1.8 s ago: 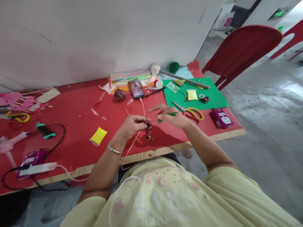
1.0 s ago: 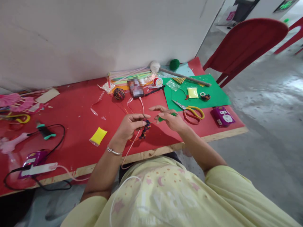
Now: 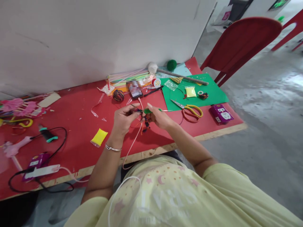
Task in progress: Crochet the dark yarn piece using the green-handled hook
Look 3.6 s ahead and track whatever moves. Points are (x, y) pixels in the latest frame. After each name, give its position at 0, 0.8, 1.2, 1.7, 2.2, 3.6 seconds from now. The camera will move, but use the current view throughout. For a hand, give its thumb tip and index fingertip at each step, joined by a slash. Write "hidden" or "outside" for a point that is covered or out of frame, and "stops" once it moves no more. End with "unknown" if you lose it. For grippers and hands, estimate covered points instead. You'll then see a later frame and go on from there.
green-handled crochet hook: (151, 111) (153, 114) (153, 115) (153, 112) (155, 114) (156, 117)
left hand: (141, 113)/(139, 104) (140, 117)/(142, 106) (140, 117)/(140, 103) (142, 116)/(137, 98) (146, 115)/(140, 99) (144, 115)/(137, 97)
right hand: (148, 103)/(144, 114) (148, 108)/(147, 118) (149, 108)/(146, 116) (150, 104)/(147, 113) (155, 107)/(148, 115) (148, 119)/(145, 116)

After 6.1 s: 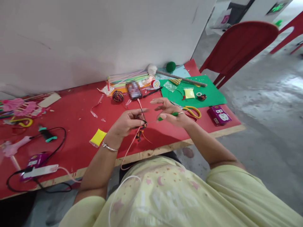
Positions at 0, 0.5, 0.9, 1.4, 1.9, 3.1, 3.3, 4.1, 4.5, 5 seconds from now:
green-handled crochet hook: (169, 116) (159, 114) (164, 112) (156, 124) (160, 116) (165, 114) (165, 113) (162, 114) (164, 112) (165, 112)
dark yarn crochet piece: (142, 128) (150, 121) (149, 126) (148, 117) (149, 125) (142, 125) (143, 126) (139, 125) (142, 126) (142, 128)
left hand: (145, 123)/(149, 110) (150, 118)/(149, 107) (147, 125)/(148, 112) (148, 118)/(149, 109) (148, 122)/(150, 116) (142, 124)/(146, 115) (141, 125)/(147, 119) (139, 122)/(143, 110) (139, 125)/(145, 118) (140, 126)/(147, 120)
right hand: (160, 117)/(156, 122) (158, 107)/(147, 104) (154, 114)/(155, 120) (149, 126)/(150, 117) (154, 111)/(151, 120) (153, 119)/(154, 121) (155, 114)/(157, 119) (152, 117)/(149, 115) (155, 118)/(154, 118) (157, 115)/(156, 118)

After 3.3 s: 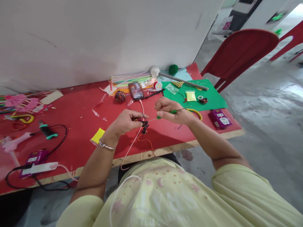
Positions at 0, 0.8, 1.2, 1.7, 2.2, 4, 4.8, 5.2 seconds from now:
green-handled crochet hook: (168, 114) (165, 115) (167, 114) (168, 113) (169, 113) (157, 117) (157, 111) (162, 112)
dark yarn crochet piece: (145, 126) (142, 125) (144, 126) (144, 128) (144, 126) (146, 115) stops
left hand: (144, 125)/(149, 119) (142, 122)/(145, 111) (142, 125)/(147, 118) (142, 127)/(149, 121) (148, 125)/(149, 125) (146, 115)/(145, 108) (146, 121)/(148, 112) (144, 117)/(143, 108)
right hand: (159, 115)/(160, 120) (155, 118)/(152, 116) (158, 118)/(157, 119) (160, 116)/(159, 119) (159, 115)/(158, 118) (157, 111)/(149, 117) (150, 107)/(149, 113) (151, 110)/(151, 116)

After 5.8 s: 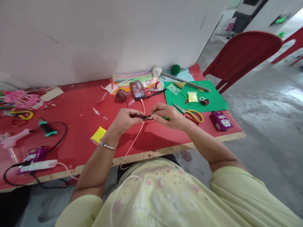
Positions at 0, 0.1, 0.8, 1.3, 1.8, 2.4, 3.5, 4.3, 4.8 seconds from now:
green-handled crochet hook: (164, 117) (164, 115) (158, 115) (159, 115) (159, 117) (160, 118) (170, 117) (165, 119) (169, 116)
dark yarn crochet piece: (147, 118) (148, 119) (148, 119) (146, 120) (148, 118) (146, 121) (145, 125) (143, 124) (141, 127)
left hand: (144, 121)/(145, 118) (144, 121)/(146, 119) (148, 118)/(148, 112) (148, 116)/(146, 108) (149, 116)/(146, 105) (146, 119)/(149, 110) (145, 123)/(148, 115) (143, 121)/(146, 112) (144, 125)/(147, 119)
right hand: (153, 118)/(153, 122) (154, 115)/(154, 120) (158, 107)/(150, 110) (160, 109)/(150, 113) unknown

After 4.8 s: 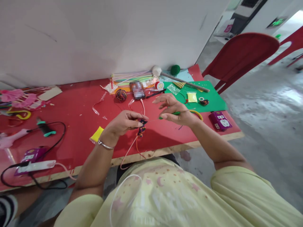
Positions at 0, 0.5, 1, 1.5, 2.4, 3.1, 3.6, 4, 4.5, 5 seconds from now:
green-handled crochet hook: (169, 115) (161, 118) (167, 108) (167, 110) (160, 123) (160, 117) (160, 120) (165, 122) (167, 122) (171, 121)
dark yarn crochet piece: (142, 127) (146, 115) (148, 125) (150, 125) (149, 123) (151, 124) (150, 122) (145, 125) stops
left hand: (145, 125)/(148, 119) (151, 116)/(147, 104) (149, 122)/(150, 117) (151, 122)/(151, 116) (151, 122)/(151, 115) (152, 121)/(152, 114) (150, 120)/(151, 112) (146, 124)/(148, 117) (145, 126)/(148, 120) (145, 125)/(147, 122)
right hand: (161, 120)/(158, 120) (159, 113)/(154, 117) (159, 104)/(158, 112) (157, 111)/(157, 117) (152, 126)/(152, 120) (158, 110)/(150, 111) (159, 118)/(152, 116) (160, 122)/(155, 120) (159, 123)/(156, 122) (162, 122)/(159, 122)

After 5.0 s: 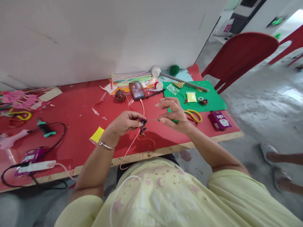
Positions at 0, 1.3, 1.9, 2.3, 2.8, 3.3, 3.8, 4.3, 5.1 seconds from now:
green-handled crochet hook: (169, 120) (164, 117) (167, 115) (157, 116) (156, 108) (150, 98) (149, 87) (149, 87) (151, 96)
dark yarn crochet piece: (143, 126) (144, 123) (143, 126) (145, 116) (148, 116) (140, 112) (141, 101) stops
left hand: (144, 125)/(146, 122) (145, 123)/(149, 113) (145, 125)/(149, 118) (146, 116)/(141, 102) (147, 113)/(146, 108) (138, 102)/(138, 105) (137, 93)/(136, 97) (138, 93)/(137, 96) (138, 96)/(136, 97)
right hand: (160, 121)/(157, 122) (160, 119)/(153, 116) (158, 116)/(156, 120) (155, 110)/(149, 115) (152, 102)/(149, 110) (144, 108)/(142, 107) (143, 99)/(143, 100) (142, 97)/(142, 99) (143, 99)/(143, 100)

